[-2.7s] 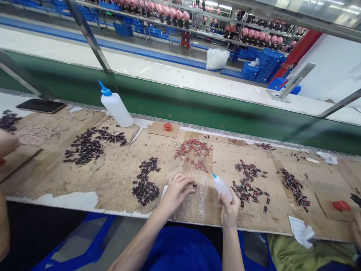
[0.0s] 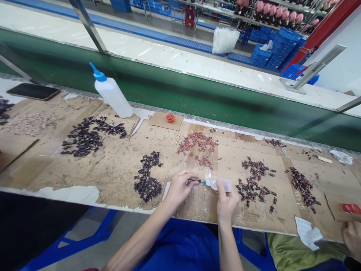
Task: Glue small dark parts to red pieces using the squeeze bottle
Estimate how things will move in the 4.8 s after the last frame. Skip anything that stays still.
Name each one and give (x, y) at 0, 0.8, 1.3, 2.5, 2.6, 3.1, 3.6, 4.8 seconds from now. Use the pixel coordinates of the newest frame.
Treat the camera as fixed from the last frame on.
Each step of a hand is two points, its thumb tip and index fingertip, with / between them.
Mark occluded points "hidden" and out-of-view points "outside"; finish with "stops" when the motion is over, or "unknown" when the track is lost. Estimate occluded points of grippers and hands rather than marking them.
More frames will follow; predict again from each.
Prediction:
small squeeze bottle with blue tip: (219, 184) (227, 182) (227, 182) (227, 182) (227, 182) (227, 182) (227, 182) (241, 190)
small dark part: (199, 181) (198, 181) (201, 192) (202, 183) (202, 183) (198, 183) (247, 189) hidden
small red piece: hidden hidden (206, 188) (205, 182) (204, 182) (199, 182) (247, 188) hidden
left hand: (196, 181)/(200, 180) (198, 164)/(200, 164) (199, 189)/(206, 190) (200, 184)/(204, 183) (199, 185)/(204, 184) (196, 186)/(199, 184) (179, 167)/(182, 162) (168, 164)/(171, 167)
right hand: (218, 180)/(215, 184) (222, 190)/(243, 188) (205, 191)/(202, 189) (204, 184)/(203, 185) (204, 184)/(203, 185) (200, 187)/(198, 185) (242, 194)/(248, 186) (241, 190)/(239, 190)

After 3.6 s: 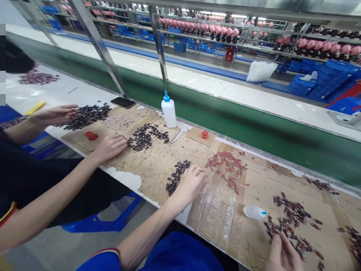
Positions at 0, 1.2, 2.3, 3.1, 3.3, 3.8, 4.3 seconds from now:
small squeeze bottle with blue tip: (254, 213) (270, 231) (239, 218) (242, 218) (254, 220) stops
left hand: (205, 183)/(209, 179) (195, 177)/(197, 180) (216, 207)/(218, 200) (215, 206)/(218, 196) (216, 207)/(218, 199) (218, 174)/(217, 177) (223, 202)/(227, 207)
right hand: (272, 236)/(279, 229) (271, 231)/(268, 230) (238, 213)/(235, 221) (241, 213)/(237, 220) (251, 217)/(250, 219) (247, 218)/(270, 228) (224, 217)/(231, 210)

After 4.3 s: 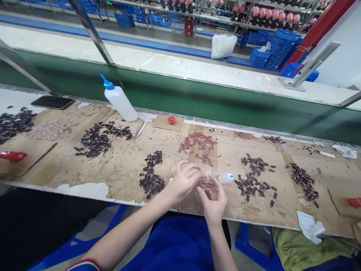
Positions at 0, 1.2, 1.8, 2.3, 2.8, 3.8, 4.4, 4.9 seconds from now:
small squeeze bottle with blue tip: (226, 178) (226, 178) (226, 178) (226, 178) (226, 178) (230, 180) (231, 183) (216, 182)
small dark part: hidden (199, 182) (200, 183) (207, 187) hidden hidden hidden hidden
left hand: (198, 175)/(203, 178) (200, 182)/(200, 183) (197, 183)/(200, 182) (204, 189)/(206, 187) (161, 152)/(163, 152) (194, 178)/(201, 176) (196, 182)/(200, 182) (193, 182)/(197, 179)
right hand: (199, 186)/(206, 178) (201, 180)/(200, 180) (201, 182)/(201, 180) (209, 190)/(206, 185) (230, 185)/(240, 174) (231, 179)/(232, 182) (231, 180)/(230, 180) (214, 178)/(212, 183)

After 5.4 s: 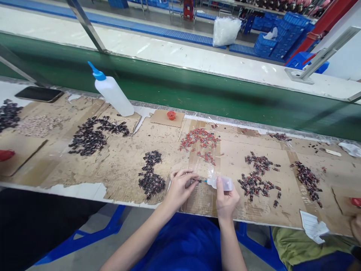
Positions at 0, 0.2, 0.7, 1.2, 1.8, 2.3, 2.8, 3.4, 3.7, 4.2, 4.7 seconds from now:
small squeeze bottle with blue tip: (219, 183) (218, 183) (232, 180) (227, 179) stops
small dark part: (199, 181) (199, 181) (200, 181) (200, 183) (200, 182) (200, 181) (202, 185) (205, 187) (240, 188) hidden hidden
small red piece: hidden hidden hidden hidden (207, 180) (208, 180) (204, 183) (206, 186) (241, 188) hidden hidden
left hand: (196, 182)/(199, 179) (196, 182)/(199, 179) (198, 180)/(200, 176) (197, 154)/(198, 157) (204, 185)/(208, 186) (197, 181)/(201, 181) (199, 183)/(204, 185) (205, 189)/(208, 189) (180, 180)/(179, 170) (179, 174)/(177, 157) (179, 151)/(181, 151)
right hand: (218, 179)/(216, 183) (216, 179)/(215, 184) (227, 180)/(231, 179) (222, 187)/(242, 188) (204, 183)/(205, 177) (210, 186)/(205, 178) (205, 186)/(202, 184) (208, 191)/(206, 188) (241, 193)/(241, 190) (239, 187)/(243, 177) (222, 183)/(227, 178)

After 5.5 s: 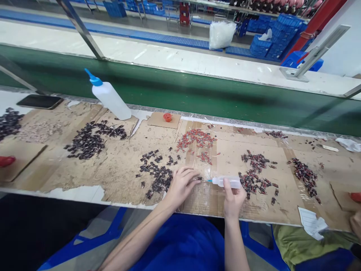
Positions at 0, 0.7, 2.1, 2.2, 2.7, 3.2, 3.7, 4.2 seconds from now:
small squeeze bottle with blue tip: (226, 182) (219, 179) (227, 174) stops
small dark part: (200, 178) (200, 178) hidden hidden (199, 179) (203, 183) (204, 185) (232, 189)
small red piece: hidden hidden (212, 174) (212, 182) (211, 177) (205, 182) (205, 183) (233, 188)
left hand: (198, 180)/(200, 175) (198, 177)/(200, 177) (211, 172)/(212, 175) (210, 178)/(211, 182) (198, 180)/(201, 178) (201, 181)/(203, 183) (202, 185)/(205, 184) (209, 186)/(210, 166)
right hand: (224, 178)/(223, 180) (216, 175)/(216, 178) (217, 187)/(219, 180) (212, 185)/(210, 180) (210, 181)/(210, 178) (204, 183)/(204, 183) (205, 187)/(203, 186) (233, 190)/(233, 188)

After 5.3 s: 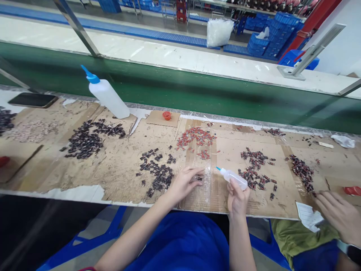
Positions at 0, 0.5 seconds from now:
small squeeze bottle with blue tip: (233, 178) (221, 181)
right hand: (229, 177)/(231, 180) (217, 178)/(219, 183)

